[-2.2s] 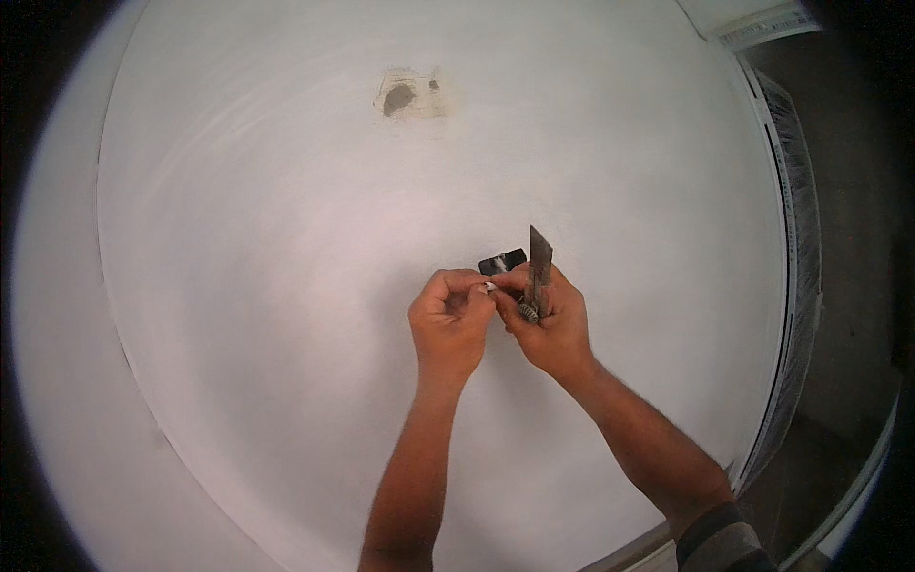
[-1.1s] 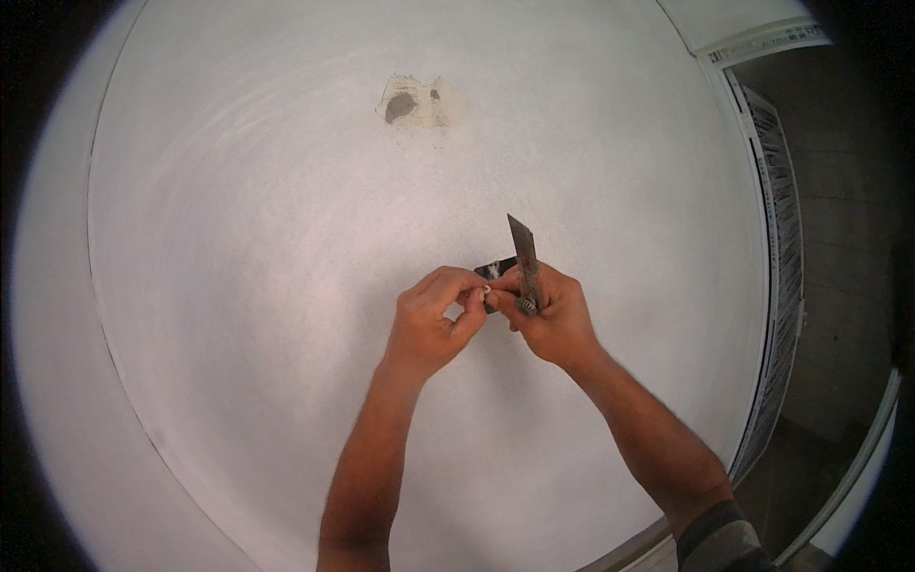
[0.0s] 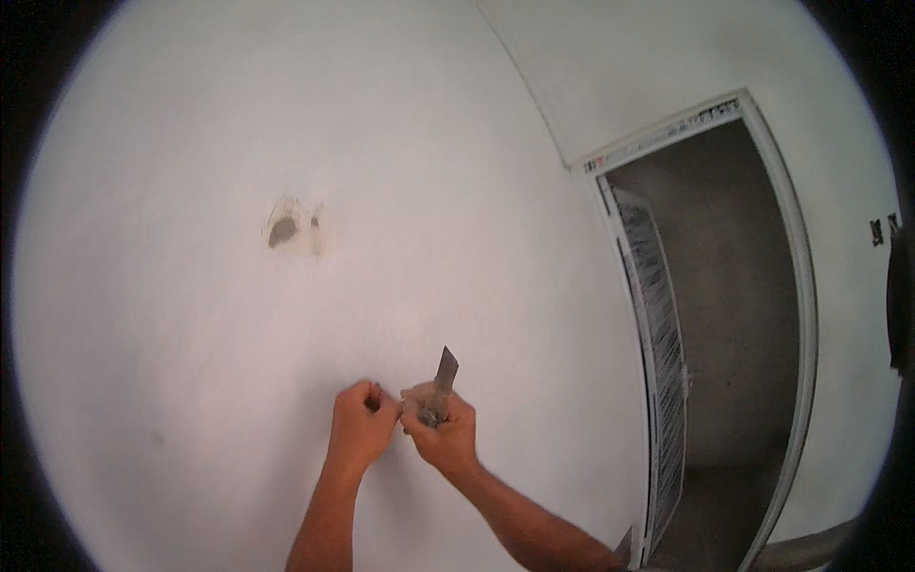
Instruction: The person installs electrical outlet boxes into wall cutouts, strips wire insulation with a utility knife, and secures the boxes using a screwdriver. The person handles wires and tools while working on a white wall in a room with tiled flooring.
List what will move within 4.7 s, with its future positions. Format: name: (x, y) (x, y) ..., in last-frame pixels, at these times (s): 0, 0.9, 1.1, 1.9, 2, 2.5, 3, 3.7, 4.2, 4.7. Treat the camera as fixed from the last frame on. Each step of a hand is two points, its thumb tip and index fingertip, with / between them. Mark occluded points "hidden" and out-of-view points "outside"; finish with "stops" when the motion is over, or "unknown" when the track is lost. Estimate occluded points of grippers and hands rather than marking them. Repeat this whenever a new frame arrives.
utility knife: (440, 389) (441, 385) (434, 402) (436, 390) (439, 387) (428, 397) (441, 449) (465, 395) (416, 364) (417, 369)
bundle of blue, black and white wires: (400, 406) (382, 403) (371, 415) (373, 400) (374, 401) (370, 408) (323, 384) (375, 388) (378, 376) (381, 387)
left hand: (391, 403)/(385, 411) (378, 408)/(379, 406) (369, 419)/(371, 416) (363, 420)/(367, 406) (364, 417)/(367, 402) (370, 415)/(373, 402) (298, 356)/(303, 358) (353, 381)/(352, 375) (376, 370)/(377, 365) (374, 382)/(374, 380)
right hand: (404, 405)/(406, 399) (389, 406)/(388, 409) (384, 417)/(382, 417) (379, 410)/(382, 405) (380, 407)/(382, 406) (383, 414)/(380, 416) (416, 460)/(417, 466) (435, 423)/(440, 422) (380, 379)/(384, 382) (383, 391)/(385, 394)

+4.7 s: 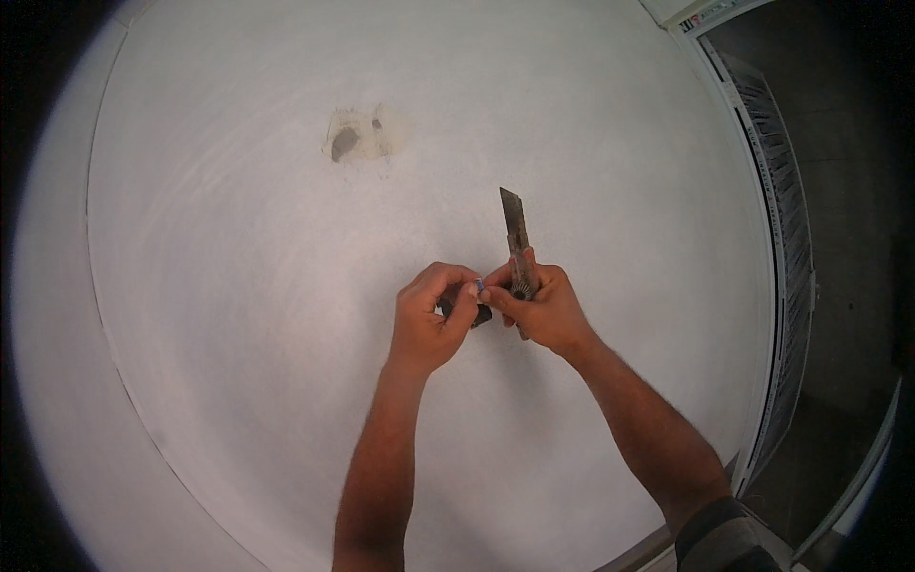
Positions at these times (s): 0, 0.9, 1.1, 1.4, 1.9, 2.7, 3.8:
utility knife: (522, 263) (544, 242) (562, 239) (563, 243) (549, 248) (544, 248) (531, 268)
bundle of blue, black and white wires: (480, 289) (467, 295) (452, 295) (469, 296) (467, 293) (457, 293) (468, 298)
left hand: (470, 284)/(471, 281) (408, 289)/(418, 285) (371, 314)/(381, 308) (460, 309)/(460, 292) (465, 308)/(461, 293) (447, 313)/(439, 317) (460, 334)/(462, 328)
right hand: (483, 293)/(486, 295) (498, 261)/(505, 265) (521, 246)/(530, 251) (517, 250)/(524, 255) (509, 251)/(515, 259) (507, 254)/(513, 260) (491, 286)/(494, 289)

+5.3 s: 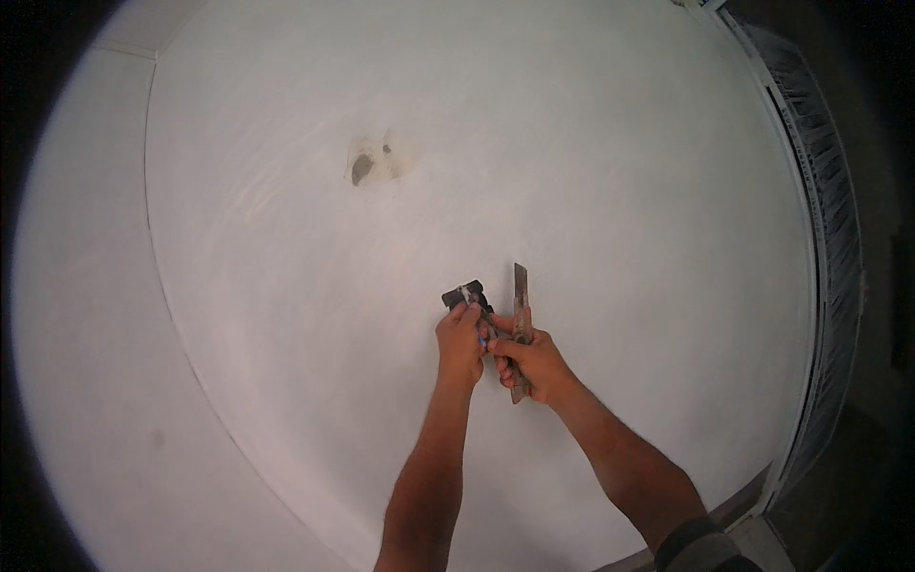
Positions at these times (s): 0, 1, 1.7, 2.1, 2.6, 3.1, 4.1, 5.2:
utility knife: (522, 329) (547, 332) (640, 446) (658, 493) (670, 549) (679, 571) outside hidden
bundle of blue, black and white wires: (482, 329) (478, 317) (484, 318) (484, 318) (468, 333) (493, 314) (464, 321) (453, 273)
left hand: (474, 300)/(480, 303) (465, 293)/(457, 298) (445, 282)/(441, 290) (465, 290)/(454, 302) (455, 288)/(447, 296) (451, 270)/(449, 275) (464, 295)/(471, 294) (467, 275)/(464, 268)
right hand: (490, 342)/(491, 320) (515, 351)/(511, 343) (617, 455)/(617, 454) (639, 499)/(639, 499) (653, 554)/(652, 558) outside outside outside

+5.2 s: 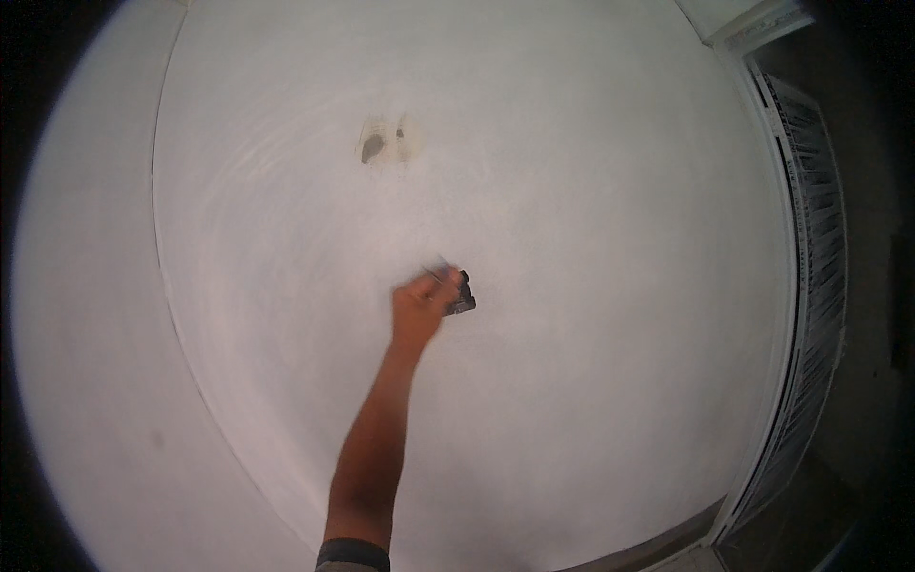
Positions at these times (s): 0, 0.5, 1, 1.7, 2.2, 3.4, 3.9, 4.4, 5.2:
bundle of blue, black and white wires: (446, 272) (451, 251) (446, 249) (446, 247) (432, 246) (441, 249) (433, 255) hidden hidden
left hand: (458, 275)/(456, 268) (436, 258)/(439, 255) (440, 236)/(450, 247) (452, 256)/(444, 250) (433, 247)/(435, 241) (438, 258)/(440, 253) (405, 251)/(410, 247) (451, 366)/(463, 360) unknown

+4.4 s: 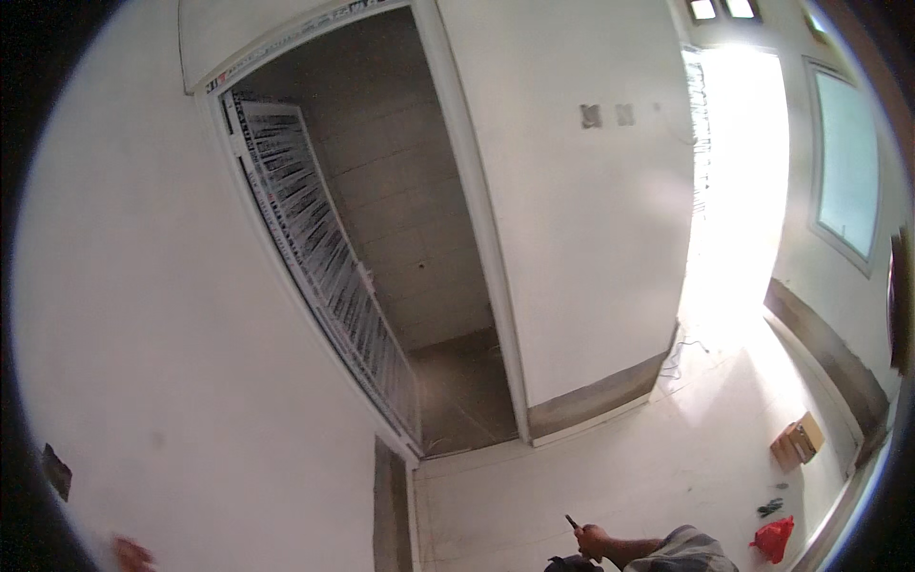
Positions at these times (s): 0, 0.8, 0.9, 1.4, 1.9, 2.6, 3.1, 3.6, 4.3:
utility knife: (579, 532) (678, 498) (689, 489) (660, 473) (602, 499) (593, 452) (633, 315) (646, 178) (636, 153)
green-handled screwdriver: hidden hidden hidden hidden (639, 478) hidden hidden (672, 178) (648, 143)
left hand: (119, 547)/(119, 535) (560, 512)/(549, 517) (601, 479)/(591, 487) (667, 464)/(666, 474) (616, 495)/(610, 499) (600, 448)/(597, 453) (626, 381)/(625, 389) (650, 166)/(654, 168) (641, 139)/(639, 138)
right hand: (571, 531)/(577, 540) (678, 519)/(678, 518) (685, 489)/(691, 498) (671, 474)/(670, 475) (636, 484)/(626, 484) (650, 365)/(635, 385) (678, 390)/(671, 389) (673, 181)/(672, 176) (650, 144)/(647, 140)

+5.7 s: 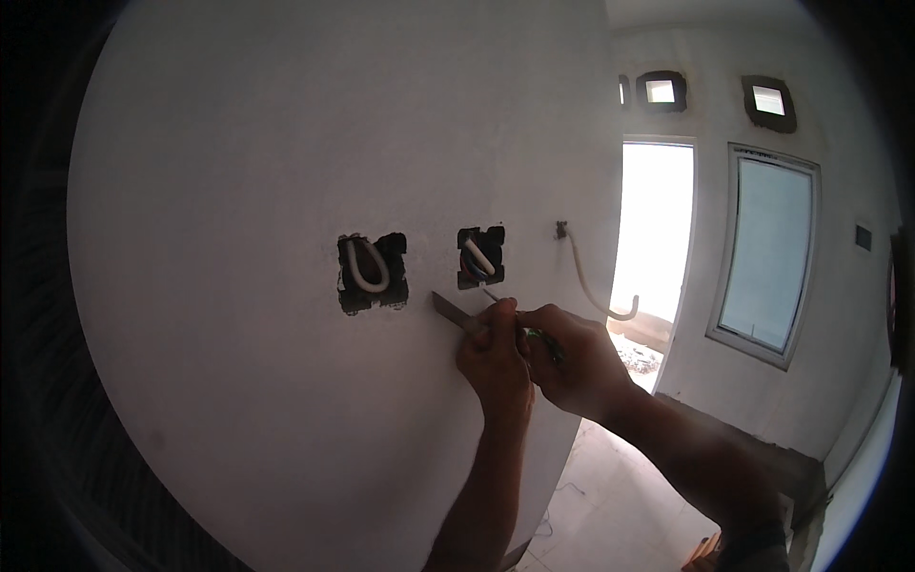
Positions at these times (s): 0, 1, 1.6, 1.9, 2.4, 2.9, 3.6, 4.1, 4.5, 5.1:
green-handled screwdriver: (525, 327) (532, 310) (531, 317) (530, 309) (528, 310) (530, 307) (532, 300) (536, 299) (530, 303) (528, 304)
left hand: (506, 301)/(512, 310) (513, 296)/(521, 299) (505, 294)/(513, 299) (511, 290)/(516, 296) (510, 297)/(517, 301) (513, 291)/(523, 304) (509, 284)/(524, 292) (517, 291)/(526, 298) (510, 290)/(520, 297) (501, 286)/(513, 296)
right hand: (529, 340)/(527, 333) (551, 353)/(537, 318) (543, 342)/(532, 321) (536, 321)/(542, 301) (543, 331)/(534, 318) (545, 327)/(544, 310) (538, 315)/(538, 300) (542, 324)/(542, 306) (537, 303)/(540, 304) (530, 320)/(524, 305)

